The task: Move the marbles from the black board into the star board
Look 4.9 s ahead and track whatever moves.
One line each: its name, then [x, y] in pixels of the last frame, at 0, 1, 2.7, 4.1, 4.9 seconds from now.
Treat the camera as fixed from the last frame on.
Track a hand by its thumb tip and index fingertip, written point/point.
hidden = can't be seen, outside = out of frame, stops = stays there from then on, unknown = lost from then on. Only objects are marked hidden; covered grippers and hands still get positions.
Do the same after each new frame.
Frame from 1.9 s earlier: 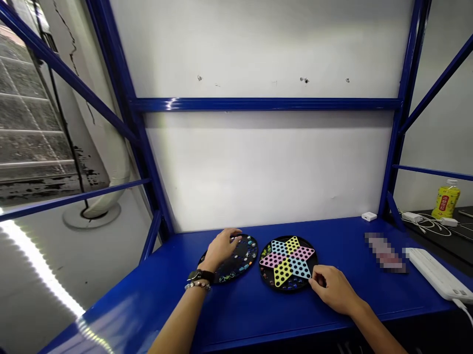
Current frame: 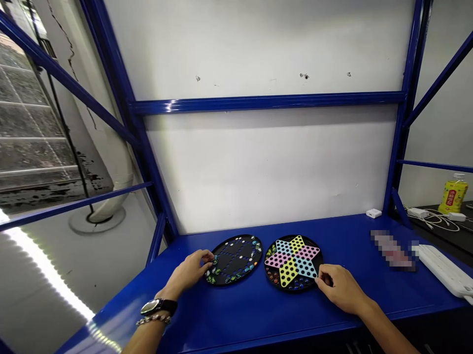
left hand: [209, 264]/[213, 259] [264, 260]/[269, 262] unknown

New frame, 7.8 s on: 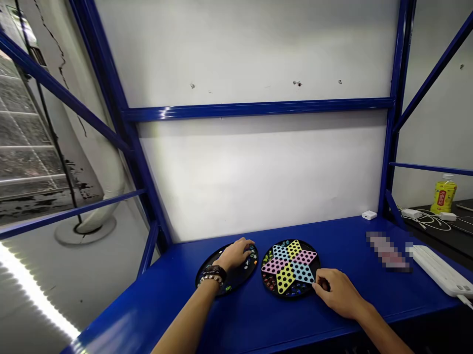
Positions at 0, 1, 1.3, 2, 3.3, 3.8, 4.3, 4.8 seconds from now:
left hand: [249, 252]/[255, 246] [214, 263]/[211, 264] [248, 242]/[246, 243] [288, 243]/[289, 244] [203, 282]/[204, 278] [250, 259]/[250, 260] [251, 261]/[253, 263] [254, 257]/[256, 259]

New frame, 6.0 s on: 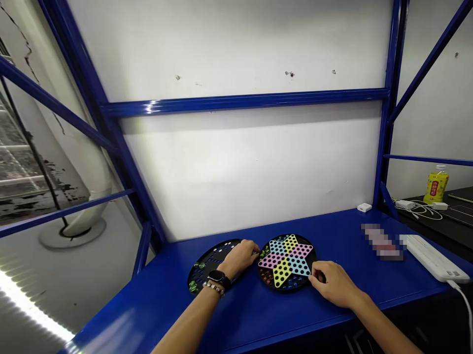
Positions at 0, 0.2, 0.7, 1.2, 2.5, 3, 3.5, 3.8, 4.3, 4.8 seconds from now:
left hand: [255, 255]/[260, 256] [259, 244]/[261, 245] [306, 242]/[308, 241] [250, 242]/[249, 240] [300, 242]/[302, 241] [266, 233]/[269, 233] [234, 261]/[234, 260] [221, 276]/[222, 278] [227, 271]/[230, 269] [294, 236]/[295, 237]
right hand: [312, 277]/[321, 285] [312, 277]/[320, 285] [312, 276]/[318, 284] [294, 259]/[296, 252] [309, 235]/[307, 242] [308, 211]/[303, 225] [297, 222]/[300, 236] [297, 223]/[300, 236] [297, 218]/[298, 232] [287, 221]/[288, 235]

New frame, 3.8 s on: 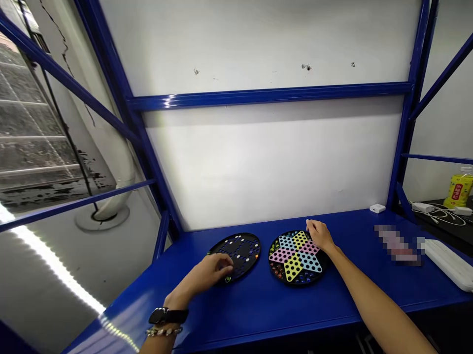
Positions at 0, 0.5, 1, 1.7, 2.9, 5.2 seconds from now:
handful of green marbles: [205, 274] [205, 274] [205, 274] hidden hidden [310, 229]
left hand: [233, 266]/[233, 268] [240, 262]/[241, 260] [305, 232]/[306, 234] [204, 273]/[204, 272] [218, 251]/[213, 251] [302, 222]/[304, 220]
right hand: [307, 220]/[310, 233] [308, 215]/[308, 229] [297, 217]/[299, 231] [302, 220]/[306, 229] stops

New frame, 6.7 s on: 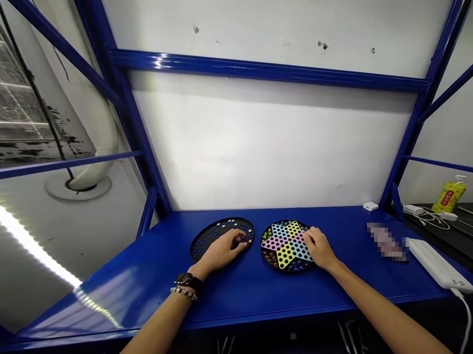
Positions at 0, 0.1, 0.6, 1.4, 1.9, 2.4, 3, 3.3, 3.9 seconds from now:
round black lid with printed game board top: [222, 242] [222, 242] [222, 242] [222, 242] [224, 241] [268, 246] [287, 244] stops
left hand: [247, 242]/[246, 238] [248, 243]/[249, 234] [249, 241]/[252, 241] [311, 240]/[313, 243] [230, 266]/[222, 267] [249, 219]/[237, 232] [265, 225]/[261, 234] [265, 230]/[267, 227] [267, 231]/[266, 228]
right hand: [306, 232]/[311, 244] [312, 226]/[312, 240] [322, 217]/[314, 231] [324, 215]/[315, 230] [321, 216]/[312, 232] [329, 215]/[316, 226] [303, 236]/[305, 232] [298, 244]/[298, 230] [298, 245]/[300, 229]

